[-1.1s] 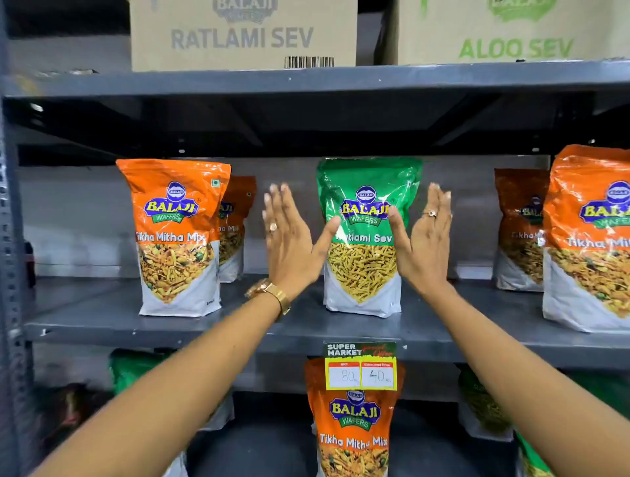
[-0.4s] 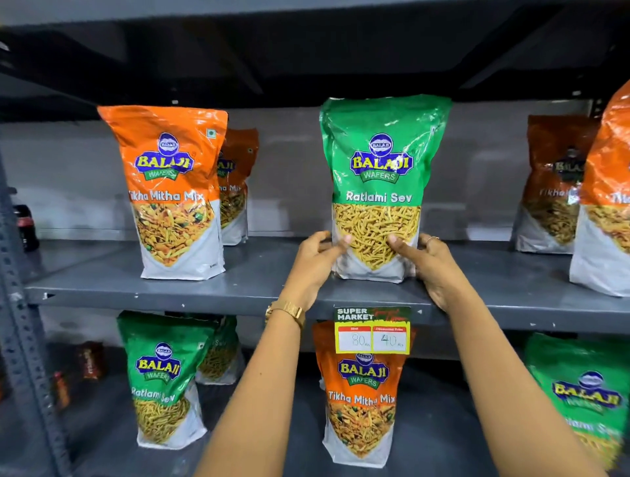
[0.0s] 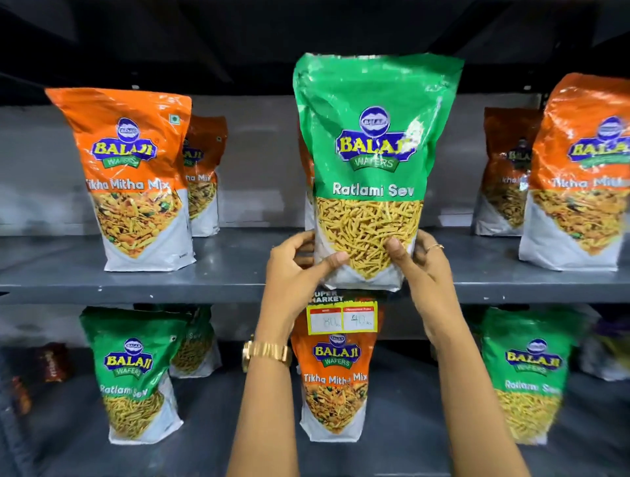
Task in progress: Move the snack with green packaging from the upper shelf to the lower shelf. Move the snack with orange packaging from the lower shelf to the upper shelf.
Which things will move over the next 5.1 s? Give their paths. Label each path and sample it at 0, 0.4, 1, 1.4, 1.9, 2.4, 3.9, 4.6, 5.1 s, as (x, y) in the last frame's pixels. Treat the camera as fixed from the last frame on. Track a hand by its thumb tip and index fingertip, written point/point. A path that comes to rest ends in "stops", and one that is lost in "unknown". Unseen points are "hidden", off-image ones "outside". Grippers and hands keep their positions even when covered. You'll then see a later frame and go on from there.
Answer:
green Balaji Ratlami Sev bag: (372, 174) (530, 272) (475, 407) (452, 384) (437, 382) stops
orange Balaji Tikha Mitha Mix bag: (336, 374) (336, 374) (336, 374) (336, 374) (336, 374) (323, 396) (370, 186) (361, 186) (360, 183)
left hand: (350, 255)/(328, 234) (456, 377)/(423, 324) (433, 473)/(414, 433) (424, 439)/(402, 405) (361, 428)/(312, 403) (328, 453)/(303, 426) (358, 245)/(344, 229) (338, 266)/(323, 237) (348, 266)/(327, 233)
right hand: (390, 243)/(392, 233) (522, 387)/(524, 338) outside/(491, 465) (451, 442)/(464, 418) (374, 444)/(386, 431) (328, 451)/(345, 441) (381, 236)/(390, 238) (371, 250)/(386, 232) (383, 244)/(402, 231)

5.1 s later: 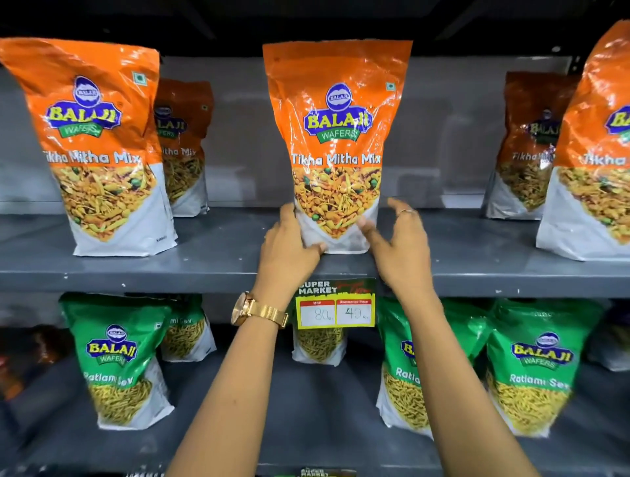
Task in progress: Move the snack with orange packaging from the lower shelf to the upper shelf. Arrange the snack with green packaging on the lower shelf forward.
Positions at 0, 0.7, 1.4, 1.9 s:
green Balaji Ratlami Sev bag: (411, 366) (425, 361) (323, 361) (328, 362)
orange Balaji Tikha Mitha Mix bag: (337, 148) (336, 189) stops
left hand: (323, 242)/(300, 205) (410, 427)/(378, 378) (319, 430)/(294, 396) (326, 435)/(290, 391)
right hand: (361, 217)/(383, 202) (425, 404)/(440, 390) (330, 415)/(348, 395) (338, 426)/(360, 405)

